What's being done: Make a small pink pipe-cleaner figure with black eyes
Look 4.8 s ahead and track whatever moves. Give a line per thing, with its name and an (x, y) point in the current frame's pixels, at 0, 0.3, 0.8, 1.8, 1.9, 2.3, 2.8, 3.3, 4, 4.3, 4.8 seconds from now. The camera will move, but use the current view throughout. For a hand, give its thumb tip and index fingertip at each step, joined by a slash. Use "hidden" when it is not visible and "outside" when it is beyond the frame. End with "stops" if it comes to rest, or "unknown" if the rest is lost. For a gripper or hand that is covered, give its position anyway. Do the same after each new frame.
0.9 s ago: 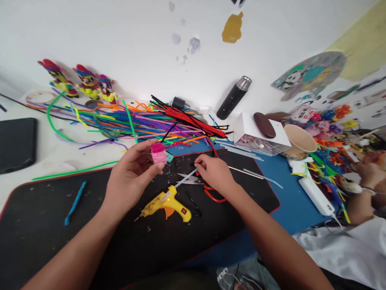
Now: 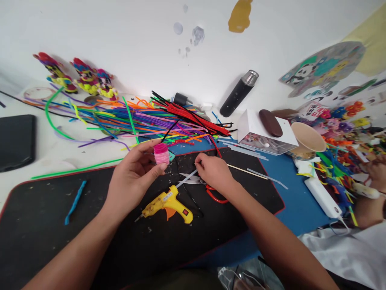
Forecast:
pink pipe-cleaner figure: (162, 155) (162, 155) (168, 160) (170, 162) (170, 162) (171, 162) (171, 164) (170, 167) stops
tiny black eye piece: hidden hidden (181, 163) (176, 163) (176, 163) (176, 163) (176, 164) (174, 166) stops
left hand: (169, 164)/(161, 142) (171, 165)/(164, 143) (175, 171)/(171, 149) (177, 172)/(175, 151) (177, 172)/(175, 151) (177, 172)/(175, 152) (177, 171)/(176, 155) (175, 167)/(174, 159) stops
right hand: (199, 164)/(196, 164) (196, 163)/(194, 164) (185, 164)/(183, 164) (181, 164)/(178, 165) (180, 164)/(178, 165) (180, 165)/(179, 165) (181, 165)/(180, 166) (178, 167)/(177, 168) stops

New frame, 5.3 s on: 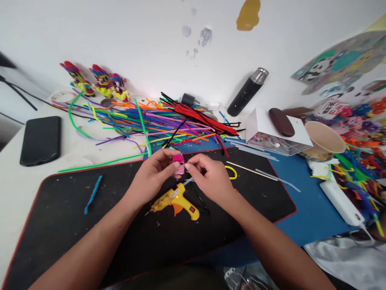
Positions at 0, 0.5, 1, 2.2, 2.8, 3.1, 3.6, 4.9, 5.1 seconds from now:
pink pipe-cleaner figure: (179, 164) (180, 164) (183, 163) (180, 160) (179, 158) (177, 157) (172, 154) stops
yellow hot glue gun: (176, 199) (176, 199) (176, 199) (176, 199) (176, 199) (175, 199) (178, 197) (193, 191) (188, 191)
left hand: (184, 162)/(182, 156) (186, 167)/(183, 157) (187, 174)/(186, 153) (185, 170)/(182, 151) (184, 169)/(181, 150) (182, 168)/(179, 147) (177, 165)/(173, 144) (176, 161)/(170, 142) (176, 161)/(170, 142)
right hand: (187, 164)/(188, 168) (185, 165)/(186, 169) (192, 165)/(191, 170) (206, 182)/(204, 182) (190, 202)/(193, 192) (176, 213)/(186, 200) (186, 205)/(194, 206) (185, 206)/(195, 216) (181, 207)/(191, 221)

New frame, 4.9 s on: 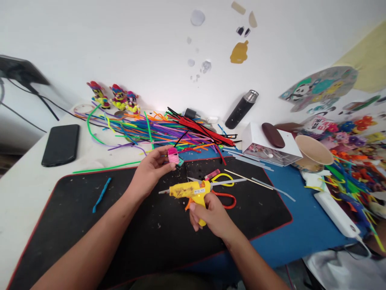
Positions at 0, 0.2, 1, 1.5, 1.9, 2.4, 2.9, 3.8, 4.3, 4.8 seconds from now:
yellow hot glue gun: (193, 192) (189, 191) (196, 184) (190, 184) (175, 194) (167, 192) (159, 198) (181, 186) (202, 177) (201, 175)
right hand: (185, 204)/(194, 217) (182, 205)/(191, 220) (191, 193)/(186, 200) (193, 195)/(168, 199) (178, 208)/(159, 219) (164, 206)/(156, 217) (150, 222)/(149, 219) (174, 195)/(168, 202) (193, 180)/(192, 193) (192, 178)/(188, 177)

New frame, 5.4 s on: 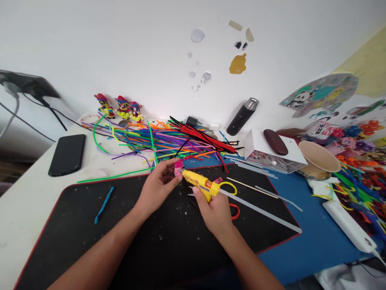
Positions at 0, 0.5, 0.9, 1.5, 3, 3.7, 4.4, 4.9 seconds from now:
pink pipe-cleaner figure: (179, 168) (179, 168) (179, 169) (179, 169) (179, 169) (179, 169) (167, 160) (168, 161)
yellow hot glue gun: (203, 184) (202, 182) (202, 182) (201, 181) (203, 182) (203, 183) (172, 220) (169, 220)
left hand: (182, 176)/(179, 160) (182, 176)/(180, 161) (182, 176)/(180, 161) (183, 176)/(180, 161) (183, 176)/(181, 161) (182, 175)/(181, 161) (174, 166)/(168, 153) (175, 167)/(169, 153)
right hand: (194, 188)/(190, 185) (193, 187)/(190, 184) (194, 187)/(190, 184) (193, 186)/(190, 185) (194, 186)/(193, 187) (195, 187)/(192, 187) (177, 225)/(175, 214) (178, 223)/(177, 211)

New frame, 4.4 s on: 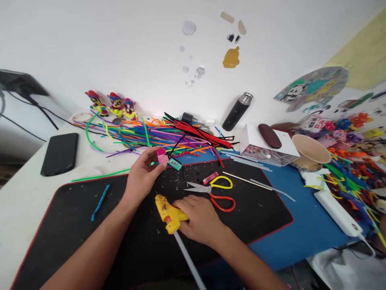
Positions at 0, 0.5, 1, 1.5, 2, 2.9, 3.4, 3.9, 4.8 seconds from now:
pink pipe-cleaner figure: (162, 156) (163, 157) (169, 160) (171, 161) (172, 162) (172, 163) (176, 168) stops
tiny black eye piece: hidden (199, 175) (199, 175) (198, 173) (198, 173) (194, 172) (179, 167) (178, 169) (179, 170)
left hand: (169, 162)/(162, 149) (170, 162)/(164, 149) (174, 166)/(169, 152) (175, 168)/(170, 153) (175, 168)/(171, 154) (176, 169)/(173, 155) (179, 173)/(180, 159) (179, 175)/(181, 161) (179, 175)/(183, 161)
right hand: (174, 219)/(172, 209) (175, 217)/(174, 206) (203, 178)/(201, 177) (200, 174)/(199, 174) (201, 174)/(199, 175) (196, 173)/(195, 175) (183, 169)/(181, 170) (182, 171)/(180, 172) (182, 172)/(181, 175)

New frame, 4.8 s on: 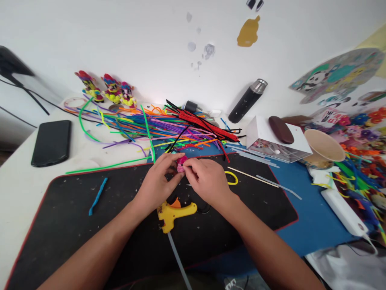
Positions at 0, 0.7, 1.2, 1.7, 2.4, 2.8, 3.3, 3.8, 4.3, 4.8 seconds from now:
right hand: (186, 167)/(185, 171) (186, 167)/(185, 169) (185, 167)/(182, 169) (188, 167)/(186, 169) (187, 167)/(187, 169) (187, 168)/(187, 170) (188, 172)/(180, 169) (186, 173)/(178, 169) (192, 174)/(186, 165) (190, 174)/(184, 164)

